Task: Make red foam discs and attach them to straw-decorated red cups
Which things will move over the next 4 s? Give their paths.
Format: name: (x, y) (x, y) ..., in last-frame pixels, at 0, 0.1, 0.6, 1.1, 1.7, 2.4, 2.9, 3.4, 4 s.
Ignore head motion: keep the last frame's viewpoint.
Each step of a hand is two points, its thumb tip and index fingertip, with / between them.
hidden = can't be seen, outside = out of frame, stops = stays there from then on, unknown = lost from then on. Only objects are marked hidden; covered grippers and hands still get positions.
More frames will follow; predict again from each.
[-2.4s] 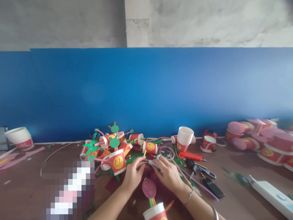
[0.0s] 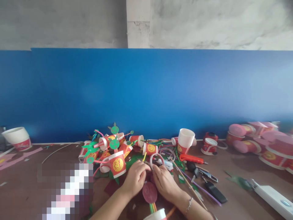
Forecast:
white tape roll: (157, 162) (157, 161) (157, 162) (154, 163) (152, 165) (169, 156) stops
left hand: (145, 170)/(152, 172) (145, 170)/(152, 171) (148, 170)/(153, 169) (147, 171)/(149, 173) (149, 172)/(150, 176) (145, 165)/(147, 166) (149, 169)/(152, 169) (143, 163)/(143, 164) (144, 162)/(143, 165)
right hand: (154, 170)/(151, 175) (154, 170)/(151, 174) (154, 171)/(151, 175) (152, 173)/(150, 177) (153, 171)/(153, 181) (158, 165)/(156, 164) (154, 166)/(155, 171) (152, 166)/(153, 171) (151, 167)/(150, 171)

